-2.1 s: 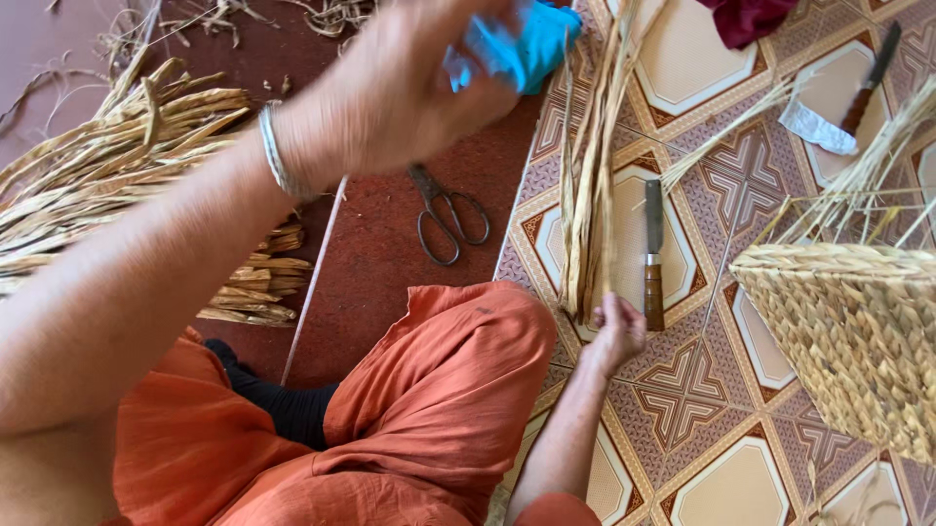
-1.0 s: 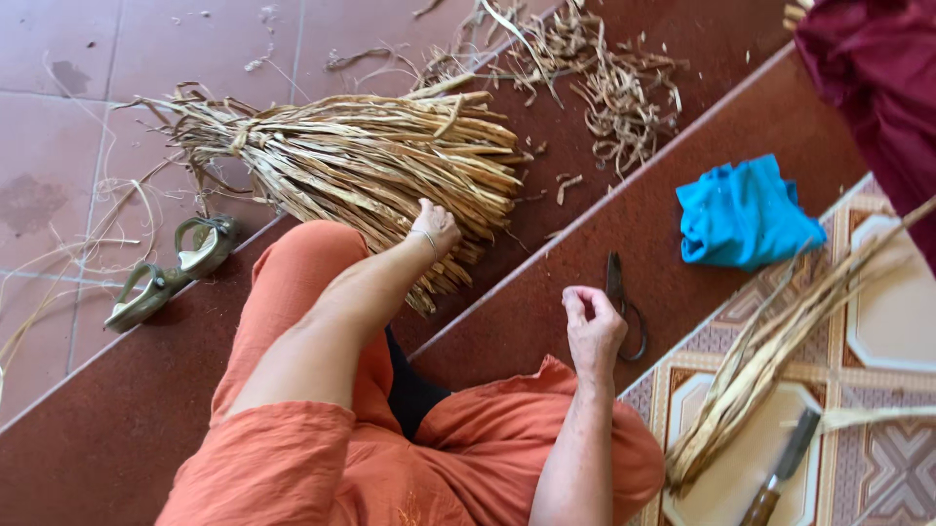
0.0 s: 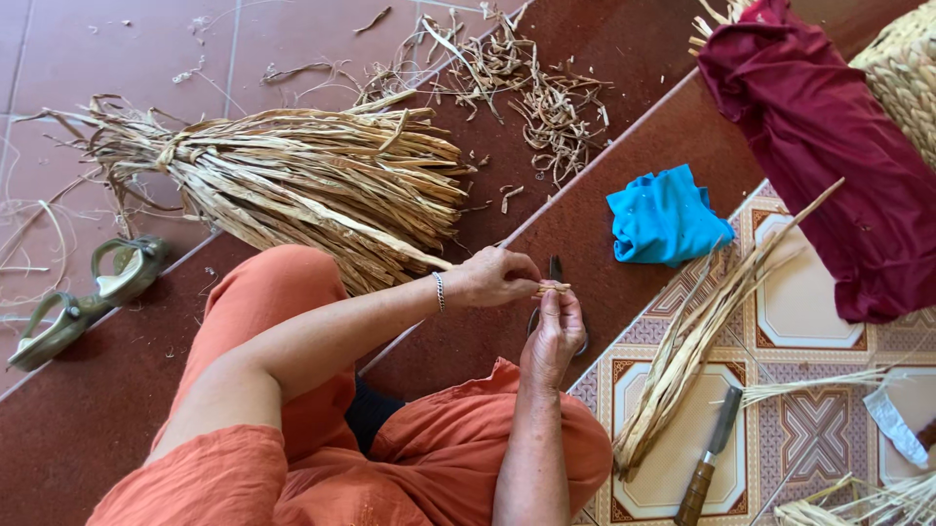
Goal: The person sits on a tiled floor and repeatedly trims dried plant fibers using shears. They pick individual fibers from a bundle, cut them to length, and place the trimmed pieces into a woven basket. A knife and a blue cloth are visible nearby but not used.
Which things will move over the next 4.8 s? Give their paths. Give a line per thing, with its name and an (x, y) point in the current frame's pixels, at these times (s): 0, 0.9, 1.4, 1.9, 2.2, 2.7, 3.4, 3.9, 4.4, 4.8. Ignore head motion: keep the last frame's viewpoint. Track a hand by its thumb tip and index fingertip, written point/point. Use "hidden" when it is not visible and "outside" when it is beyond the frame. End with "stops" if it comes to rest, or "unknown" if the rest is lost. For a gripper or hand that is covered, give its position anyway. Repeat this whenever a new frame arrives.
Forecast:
black metal shears: (556, 275) (551, 298) (533, 291) (520, 300) (516, 301) (523, 302) (553, 300) (551, 308) stops
dried plant fiber strip: (398, 244) (356, 242) (357, 247) (351, 254) (347, 255) (347, 261) (364, 245) (402, 227) (436, 241) (420, 313)
left hand: (534, 291)/(533, 280) (523, 245)/(521, 249) (524, 241)/(523, 245) (523, 247)/(519, 249) (522, 252)/(516, 259) (519, 259)/(518, 266) (523, 264)/(532, 240) (556, 268)/(553, 248) (576, 292)/(564, 293) (563, 347)/(553, 348)
right hand: (552, 290)/(551, 282) (542, 321)/(567, 311) (529, 303)/(529, 268) (509, 312)/(516, 268) (504, 305)/(508, 278) (516, 302)/(512, 273) (539, 313)/(575, 292) (563, 278)/(555, 261) (590, 281)/(578, 270) (665, 322)/(650, 318)

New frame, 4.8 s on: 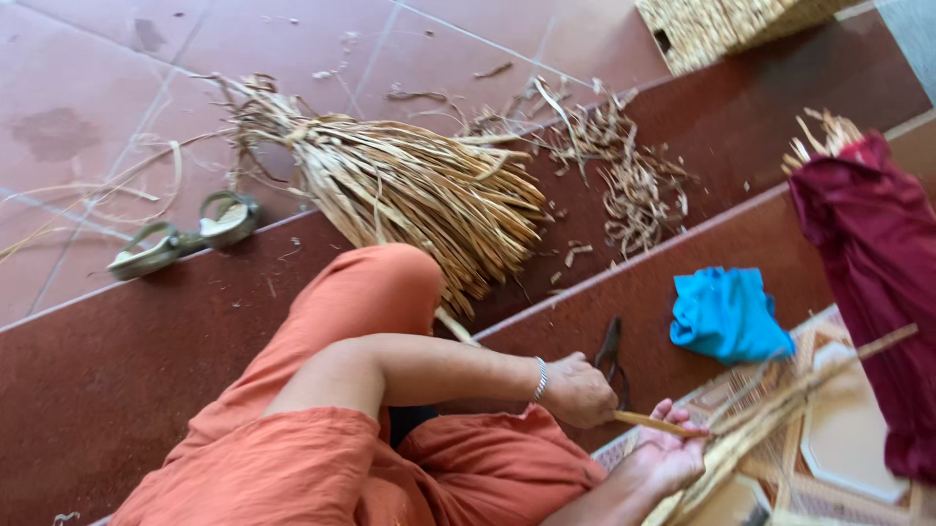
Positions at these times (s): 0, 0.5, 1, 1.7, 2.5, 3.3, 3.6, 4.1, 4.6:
black metal shears: (611, 362) (611, 362) (611, 362) (611, 362) (595, 380) (593, 370) (592, 364) (616, 403) (610, 414)
dried plant fiber strip: (471, 342) (542, 419) (483, 427) (507, 356) (535, 313) (524, 325) (522, 327) (552, 330) (557, 391)
left hand: (604, 418)/(591, 415) (540, 418)/(523, 426) (464, 413)/(435, 423) (419, 368)/(441, 362) (518, 253)/(525, 259) (523, 298)/(524, 293) (522, 294)/(523, 290) (518, 270)/(523, 266) (494, 401)/(509, 393)
right hand: (711, 424)/(695, 415) (740, 475)/(727, 468) outside/(763, 521) (816, 470)/(792, 458) (586, 396)/(607, 393) (576, 376)/(594, 346) (577, 361)/(591, 341) (593, 402)/(634, 405) (601, 370)/(584, 361)

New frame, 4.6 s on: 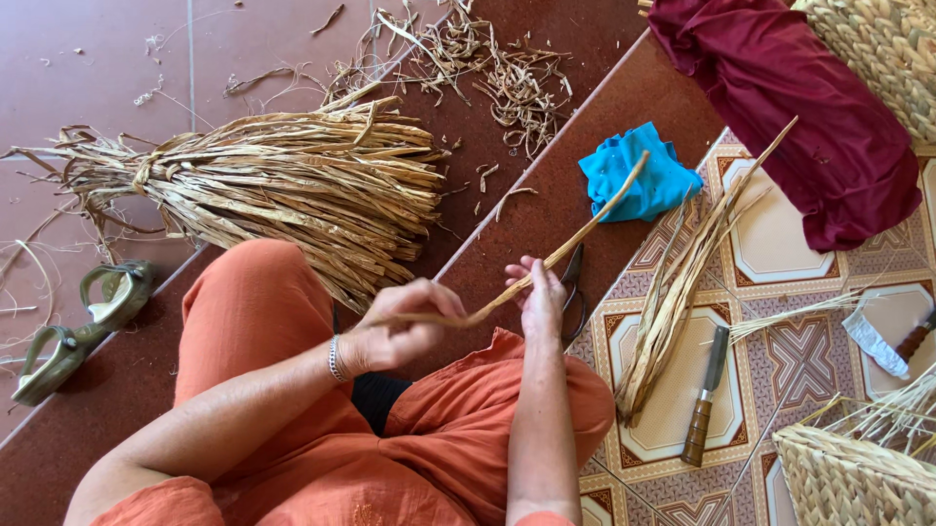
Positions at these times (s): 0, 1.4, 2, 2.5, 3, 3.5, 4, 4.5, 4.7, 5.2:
dried plant fiber strip: (505, 297) (538, 309) (527, 325) (481, 337) (464, 294) (744, 318) (684, 324) (665, 320) (660, 325) hidden
left hand: (439, 328)/(450, 315) (447, 374)/(443, 400) (408, 421)/(405, 448) (328, 434)/(337, 432) (212, 232)/(210, 225) (657, 160)/(655, 157) (418, 260)/(426, 250) (395, 265)/(400, 257) (393, 262)/(396, 257) (376, 215)/(373, 219)
right hand: (543, 262)/(527, 261) (587, 269)/(573, 270) (585, 271)/(577, 271) (599, 265)/(590, 260) (692, 348)/(692, 338) (702, 468)/(695, 455) (673, 465)/(659, 457) (651, 437)/(662, 448) (640, 444)/(645, 447) (654, 383)/(663, 384)

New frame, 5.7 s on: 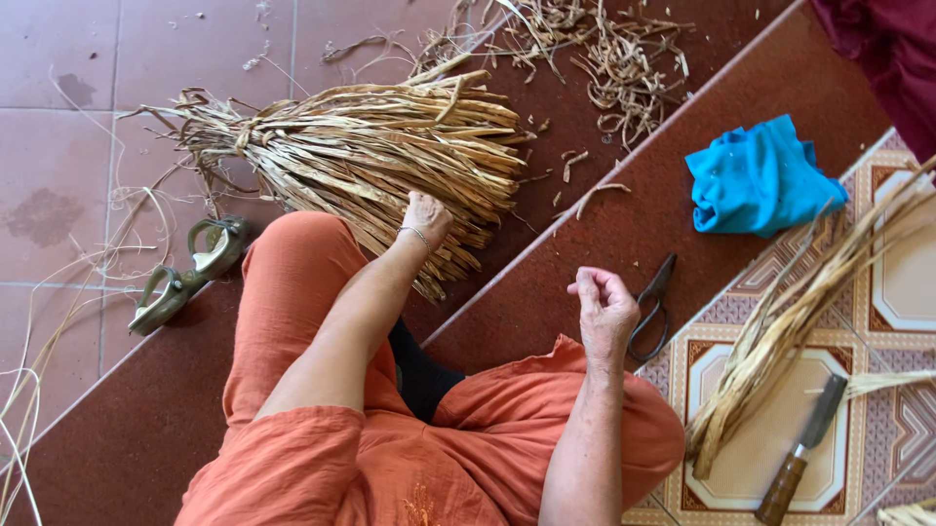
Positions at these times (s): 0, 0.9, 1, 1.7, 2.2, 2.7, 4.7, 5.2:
dried plant fiber strip: hidden (445, 282) (446, 283) (432, 302) (541, 326) (519, 357) (592, 355) (365, 229)
left hand: (439, 223)/(436, 223) (607, 302)/(606, 292) (611, 298)/(612, 288) (582, 289)/(576, 287) (594, 316)/(583, 331) (574, 353)/(570, 362) (449, 348)/(461, 346) (259, 260)/(303, 254)
right hand: (584, 275)/(583, 274) (624, 292)/(617, 278) (620, 292)/(618, 279) (599, 285)/(590, 276) (649, 283)/(632, 281) (718, 303)/(701, 299) unknown

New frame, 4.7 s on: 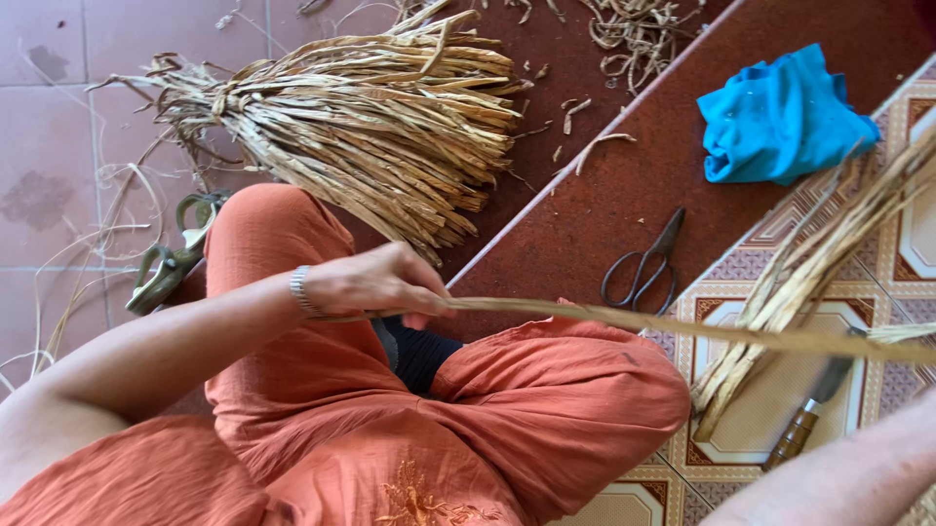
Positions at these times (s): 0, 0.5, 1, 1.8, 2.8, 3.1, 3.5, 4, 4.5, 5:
black metal shears: (652, 263) (652, 263) (650, 251) (558, 228) (622, 226) (627, 244) stops
dried plant fiber strip: (592, 313) (325, 186) (448, 231) (454, 221) (436, 237) (511, 179) (492, 256) (458, 274) (493, 206) (457, 287)
left hand: (441, 311)/(454, 309) (207, 226)/(255, 218) (505, 150)/(516, 138) (526, 165)/(524, 161) (517, 171)/(515, 160) (544, 231)/(552, 215) (513, 195)/(512, 202) (529, 266)/(552, 255) (468, 200)/(490, 183) (557, 224)/(554, 212)

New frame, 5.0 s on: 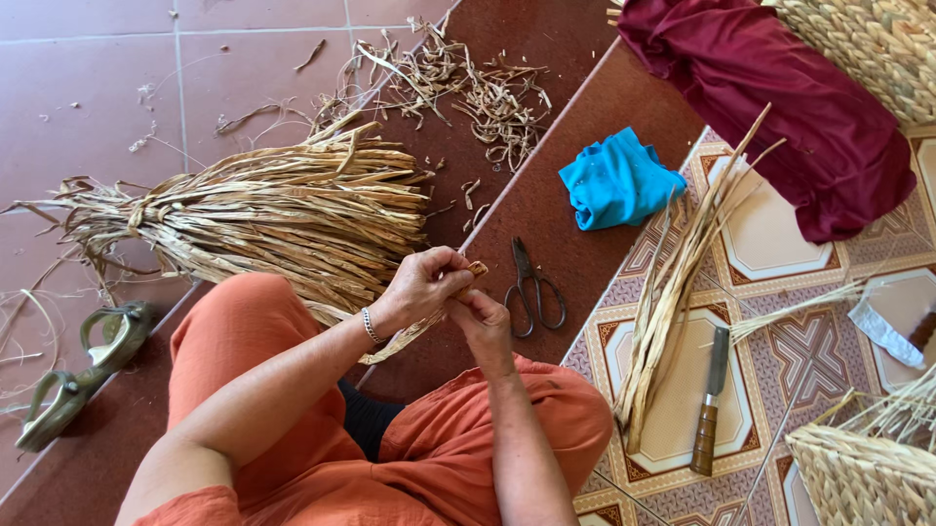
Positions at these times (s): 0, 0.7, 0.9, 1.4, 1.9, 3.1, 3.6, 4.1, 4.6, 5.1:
black metal shears: (529, 286) (521, 283) (502, 269) (465, 279) (463, 291) (516, 288) stops
dried plant fiber strip: (392, 346) (378, 338) (382, 327) (377, 335) (377, 344) (375, 342) (452, 303) (404, 356) (452, 340) (455, 343)
left hand: (469, 277)/(465, 269) (435, 231)/(435, 234) (441, 228)/(440, 235) (446, 233)/(444, 237) (453, 252)/(450, 256) (457, 262)/(456, 264) (478, 298)/(471, 284) (475, 320)/(464, 341) (446, 343)/(434, 362) (404, 341)/(398, 348)
right hand: (449, 304)/(445, 295) (520, 299)/(540, 288) (496, 282)/(519, 267) (446, 290)/(469, 269) (452, 290)/(464, 271) (512, 303)/(534, 275) (488, 285)/(480, 286) (552, 275)/(544, 284) (644, 288)/(637, 296) (729, 362)/(718, 370)

